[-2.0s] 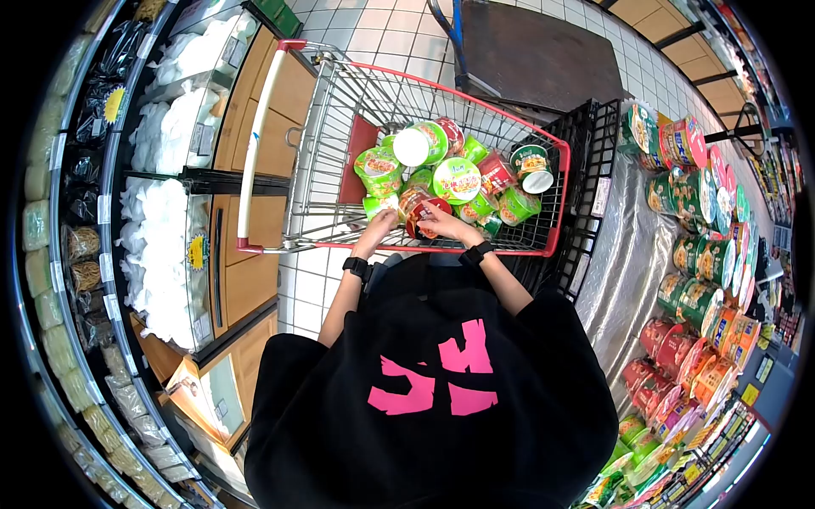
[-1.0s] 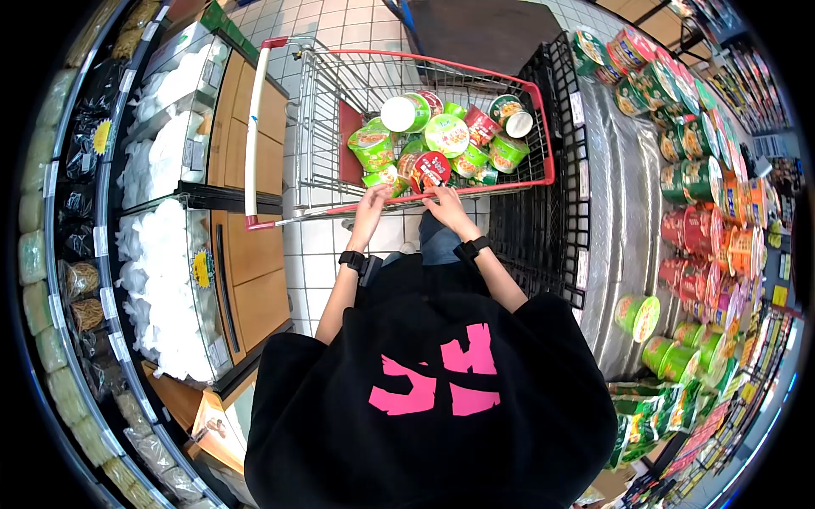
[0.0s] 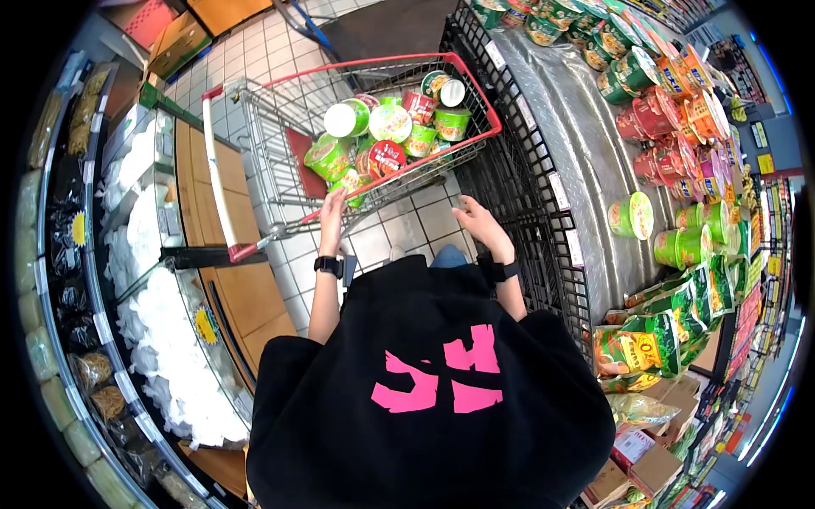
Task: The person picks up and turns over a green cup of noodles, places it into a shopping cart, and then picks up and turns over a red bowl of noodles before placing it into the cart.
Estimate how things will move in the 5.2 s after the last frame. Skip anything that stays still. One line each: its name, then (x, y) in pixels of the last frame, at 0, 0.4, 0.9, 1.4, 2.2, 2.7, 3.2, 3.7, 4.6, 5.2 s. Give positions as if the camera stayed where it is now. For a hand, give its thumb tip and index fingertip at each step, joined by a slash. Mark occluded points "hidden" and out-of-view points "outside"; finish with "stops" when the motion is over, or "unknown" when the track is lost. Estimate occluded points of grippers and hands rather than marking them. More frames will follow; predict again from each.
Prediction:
left hand: (340, 191)/(345, 185) (342, 188)/(346, 182) (394, 182)/(399, 179) (461, 178)/(463, 170) (551, 201)/(548, 193) (590, 217)/(586, 208) (594, 231)/(592, 221) (611, 217)/(610, 210) (629, 193)/(629, 193) (636, 196)/(635, 193)
right hand: (454, 209)/(461, 195) (473, 211)/(479, 201) (513, 219)/(516, 211) (555, 236)/(557, 229) (617, 245)/(620, 236) (633, 264)/(641, 257) (630, 272)/(637, 265) (632, 269)/(637, 265) (632, 252)/(639, 255) (629, 230)/(646, 237)

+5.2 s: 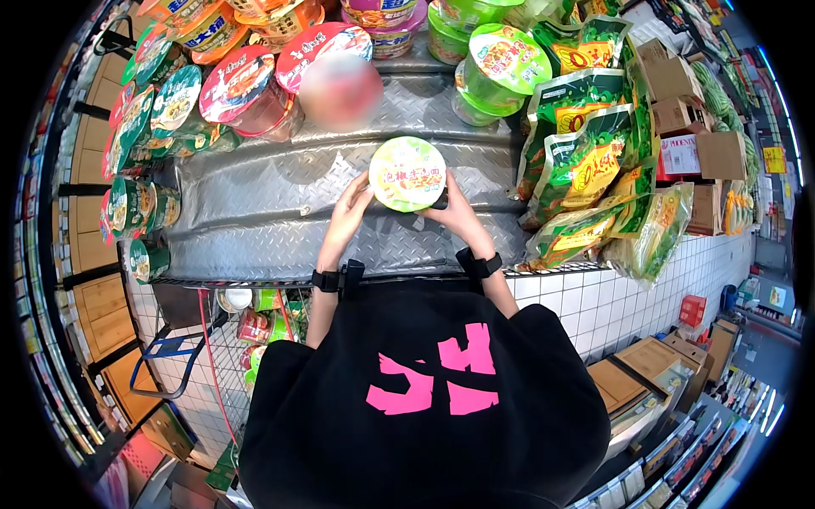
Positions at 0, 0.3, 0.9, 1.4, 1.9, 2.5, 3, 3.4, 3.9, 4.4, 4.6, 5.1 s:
green noodle cup: (407, 174) (407, 174) (406, 179) (419, 204) (415, 226) (436, 248) (457, 262) (449, 274) (429, 291) (380, 337) (363, 356) (335, 396)
left hand: (371, 187)/(369, 169) (378, 188)/(372, 165) (385, 205)/(368, 170) (397, 242)/(374, 198) (403, 270)/(372, 227) (428, 292)/(394, 253) (455, 307)/(419, 271) (453, 319)/(413, 292) (438, 335)/(392, 315) (398, 376)/(350, 366) (383, 394)/(338, 385) (354, 424)/(316, 421)
right hand: (419, 209)/(442, 161) (414, 208)/(435, 158) (416, 217)/(440, 161) (433, 244)/(454, 183) (435, 265)/(451, 197) (458, 285)/(468, 220) (480, 297)/(483, 233) (478, 302)/(472, 242) (463, 314)/(446, 257) (418, 351)/(383, 305) (399, 367)/(362, 327) (367, 405)/(326, 377)

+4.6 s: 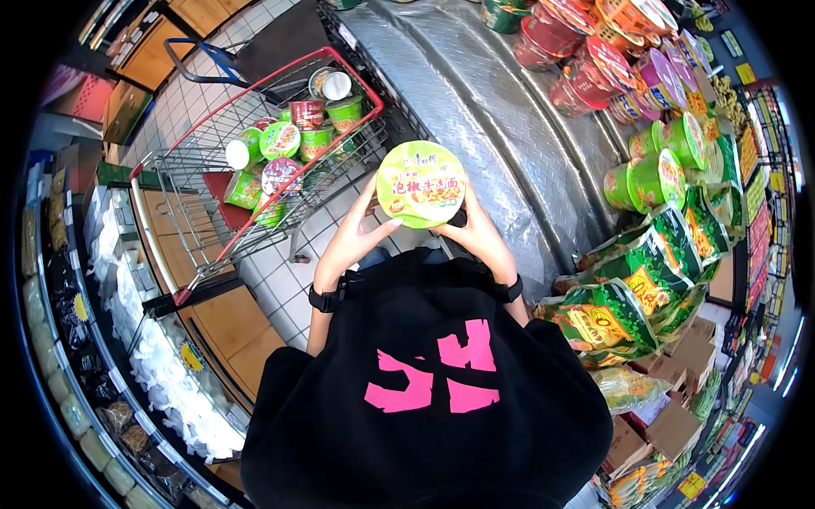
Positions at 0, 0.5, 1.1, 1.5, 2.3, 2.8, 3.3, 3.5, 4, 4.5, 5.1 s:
green noodle cup: (422, 185) (354, 182) (274, 196) (258, 209) (238, 187) (231, 174) (242, 165) (245, 162) (250, 161) stops
left hand: (399, 221)/(380, 171) (325, 218)/(303, 176) (245, 230)/(228, 200) (229, 238)/(216, 214) (213, 208)/(206, 197) (207, 188)/(203, 184) (216, 175)/(215, 174) (216, 169)/(217, 168) (220, 163)/(224, 165) (221, 156)/(226, 160) (224, 165)/(225, 174)
right hand: (434, 224)/(460, 165) (362, 218)/(381, 156) (277, 225)/(282, 168) (259, 237)/(258, 182) (233, 199)/(229, 160) (229, 173)/(222, 142) (246, 153)/(239, 137) (254, 146)/(245, 136) (261, 146)/(251, 137) (260, 148)/(253, 135) (259, 159)/(258, 144)

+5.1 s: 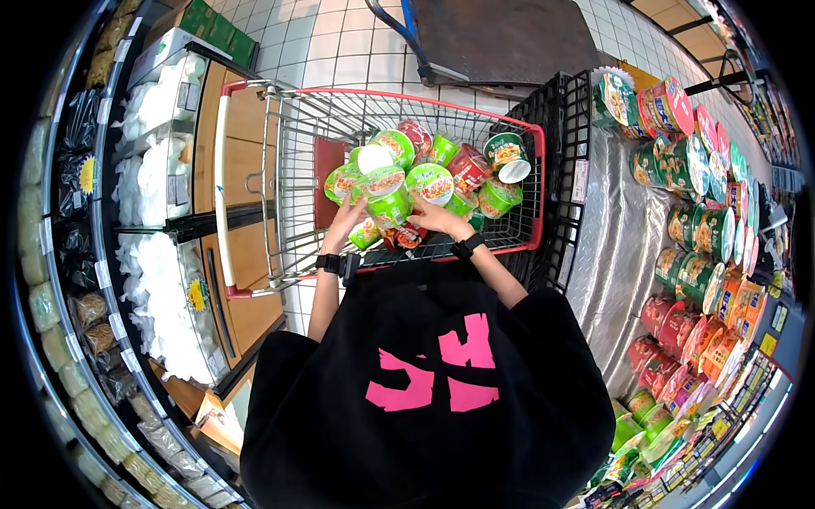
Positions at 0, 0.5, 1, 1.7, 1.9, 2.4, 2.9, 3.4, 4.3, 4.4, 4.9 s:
left hand: (366, 195)/(353, 187) (350, 198)/(354, 199) (348, 202)/(352, 202) (360, 232)/(367, 230) (367, 247)/(368, 237) (362, 270)/(361, 251) (367, 285)/(365, 264) (367, 288)/(365, 267) (374, 283)/(370, 259) (374, 277)/(370, 258) (400, 284)/(398, 268)
right hand: (407, 216)/(411, 186) (395, 228)/(401, 192) (393, 230)/(399, 193) (390, 246)/(399, 211) (381, 257)/(391, 219) (364, 281)/(370, 244) (365, 293)/(367, 266) (364, 297)/(369, 266) (421, 320)/(439, 294) (442, 332)/(461, 308) (513, 407)/(531, 389)

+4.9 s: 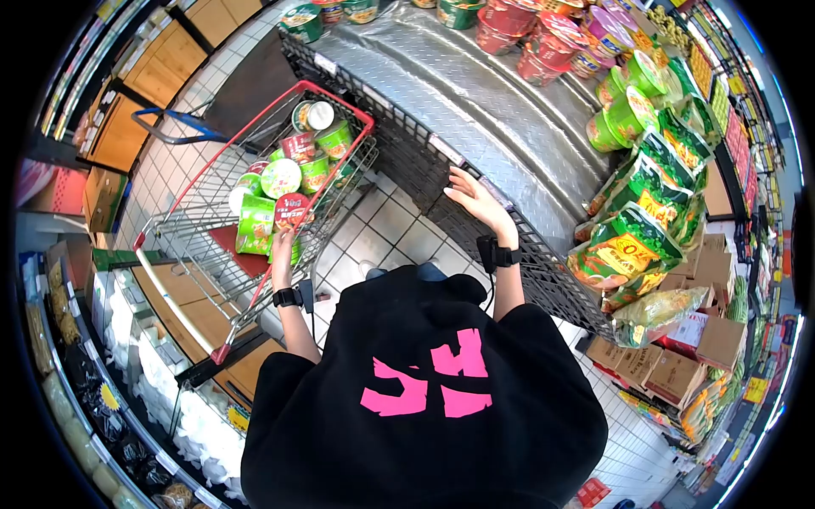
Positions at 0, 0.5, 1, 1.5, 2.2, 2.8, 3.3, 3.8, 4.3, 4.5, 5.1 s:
green noodle cup: (630, 115) (630, 115) (630, 115) (630, 115) (630, 115) (630, 115) (630, 115) (630, 115) (630, 115) (632, 122) (621, 100)
left hand: (290, 228)/(288, 226) (346, 189)/(349, 180) (412, 179)/(415, 172) (492, 142)/(494, 137) (538, 110)/(540, 110) (550, 102)/(553, 105) (550, 105)/(553, 105) (549, 107)/(551, 109) (548, 110)/(550, 113) (549, 113)/(551, 116) unknown
right hand: (449, 188)/(453, 167) (533, 215)/(531, 193) (568, 233)/(575, 211) (569, 224)/(578, 208) (582, 178)/(590, 168) (587, 160)/(596, 157) (608, 144)/(613, 150) (628, 142)/(625, 147) (631, 143)/(626, 145) (627, 147)/(620, 146) (618, 136)/(615, 136)

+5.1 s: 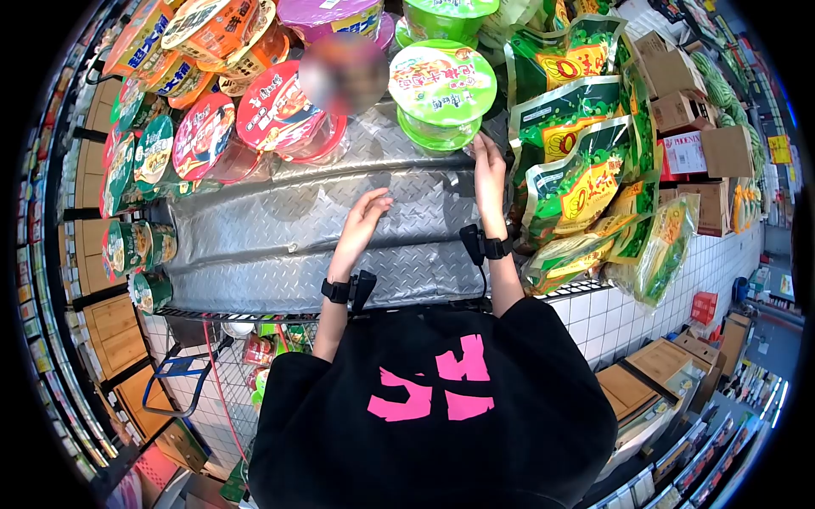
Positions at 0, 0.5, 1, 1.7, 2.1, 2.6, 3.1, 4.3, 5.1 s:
green noodle cup: (442, 87) (434, 86) (442, 87) (442, 87) (448, 105) (451, 135) (451, 177) (425, 226) (380, 273)
green noodle cup: (438, 130) (429, 130) (434, 130) (434, 131) (439, 139) hidden hidden (449, 166) (449, 166)
right hand: (478, 137)/(474, 128) (466, 142)/(463, 138) (465, 135)/(476, 115) (487, 119)/(474, 110) (484, 131)/(475, 118) (485, 160)/(480, 141) (478, 197)/(478, 173) (454, 234)/(460, 199) (448, 217)/(448, 182)

